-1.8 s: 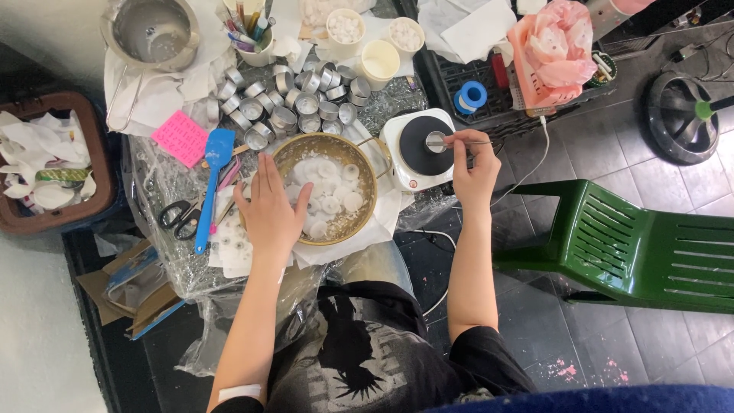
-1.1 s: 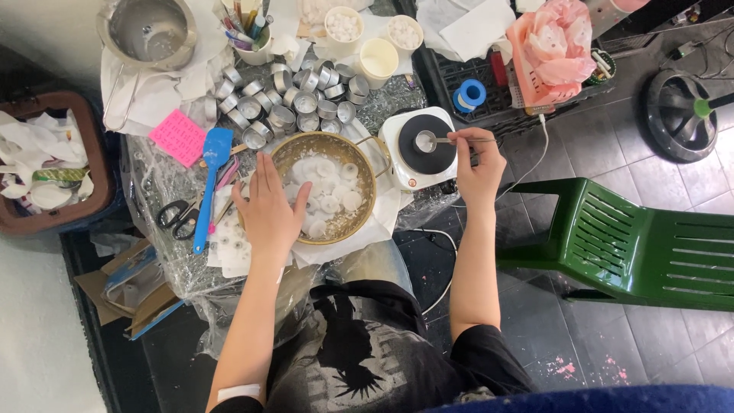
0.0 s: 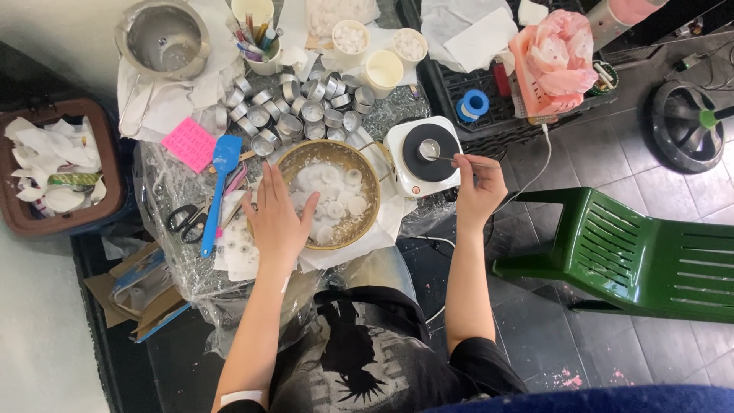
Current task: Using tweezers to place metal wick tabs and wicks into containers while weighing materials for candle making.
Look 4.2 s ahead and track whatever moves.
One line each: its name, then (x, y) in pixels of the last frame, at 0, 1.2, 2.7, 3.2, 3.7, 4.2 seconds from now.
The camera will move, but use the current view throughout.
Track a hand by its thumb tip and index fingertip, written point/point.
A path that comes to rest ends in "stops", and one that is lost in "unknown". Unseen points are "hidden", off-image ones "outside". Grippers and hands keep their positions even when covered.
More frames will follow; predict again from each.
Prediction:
metal tweezers: (456, 161) (302, 178) (315, 173) stops
crumpled white tissue: (296, 57) (296, 57) (477, 178) (453, 156) (447, 158) (445, 160)
left hand: (315, 195)/(272, 166) (303, 185)/(309, 184) (317, 187)/(319, 183) stops
right hand: (461, 158)/(464, 157) (329, 211)/(324, 184) (478, 192)/(483, 182) (456, 165)/(465, 155) (449, 164)/(457, 151) (447, 162)/(450, 153)

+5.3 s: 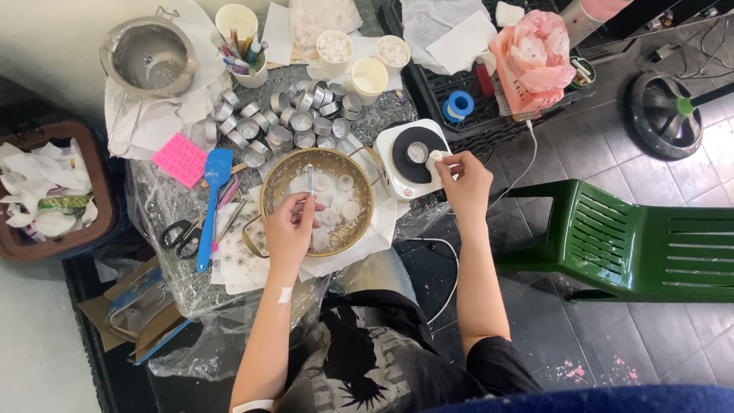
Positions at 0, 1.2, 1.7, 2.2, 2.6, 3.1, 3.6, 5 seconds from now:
metal tweezers: (310, 187) (292, 188) (288, 187) (440, 165) (442, 156) (446, 157) (445, 150) (444, 150)
crumpled white tissue: (438, 163) (327, 117) (265, 80) stops
left hand: (313, 200)/(315, 197) (294, 201)/(299, 197) (290, 194)/(300, 192) (319, 201)/(306, 186) (309, 197)/(290, 181) (310, 199)/(287, 181) (299, 204)/(283, 192) (314, 202)/(298, 198)
right hand: (439, 161)/(448, 163) (338, 125)/(351, 112) (326, 216)/(318, 200) (457, 168)/(448, 168) (458, 154)/(447, 155) (464, 151)/(453, 155) (460, 145)/(450, 147) (460, 148)/(449, 148)

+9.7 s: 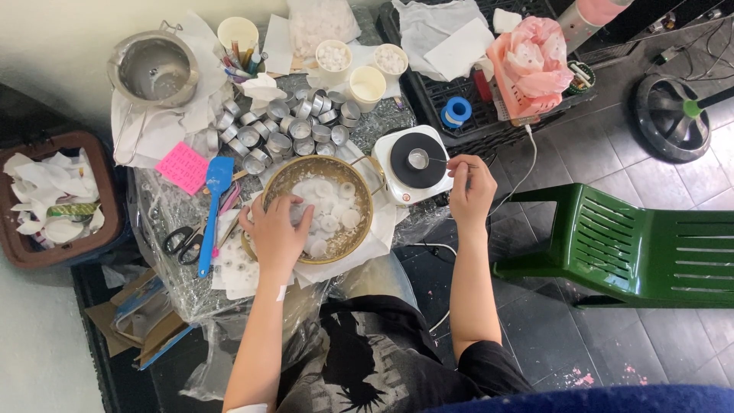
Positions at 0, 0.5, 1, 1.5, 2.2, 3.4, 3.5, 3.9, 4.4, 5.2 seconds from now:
metal tweezers: (450, 162) (445, 162) (448, 163) (437, 165) (438, 160) (452, 162) (450, 164) (453, 169) (457, 172) (392, 212)
left hand: (312, 209)/(297, 204) (312, 208)/(297, 204) (311, 209)/(297, 205) (311, 209)/(296, 205) (312, 210)/(297, 205) (311, 209)/(297, 205) (311, 207)/(297, 204) (303, 203)/(293, 198) (301, 209)/(300, 206) (295, 209)/(282, 195)
right hand: (461, 161)/(451, 162) (454, 162)/(444, 163) (458, 163)/(448, 164) (448, 164)/(439, 165) (446, 159)/(438, 161) (465, 160)/(455, 163) (460, 161)/(451, 163) (470, 170)/(459, 170) (480, 174)/(469, 173) (411, 209)/(405, 209)

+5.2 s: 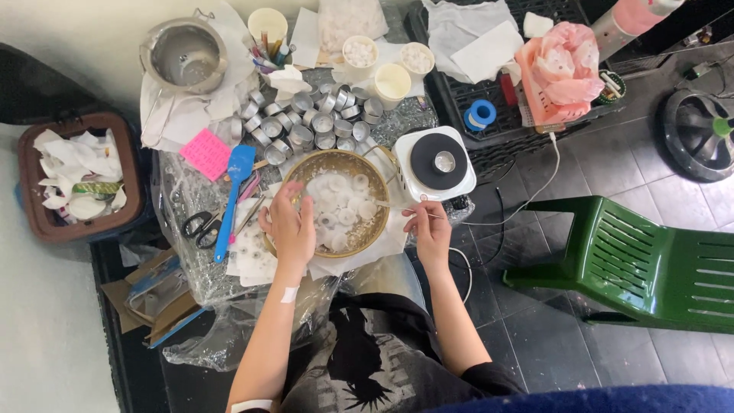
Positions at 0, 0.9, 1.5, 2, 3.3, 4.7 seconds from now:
metal tweezers: (405, 210) (429, 212) (420, 216) stops
right hand: (424, 208)/(418, 208) (445, 207)/(436, 210) (440, 213)/(431, 215) (442, 211)/(433, 213) (445, 208)/(438, 210) (437, 212)/(428, 209)

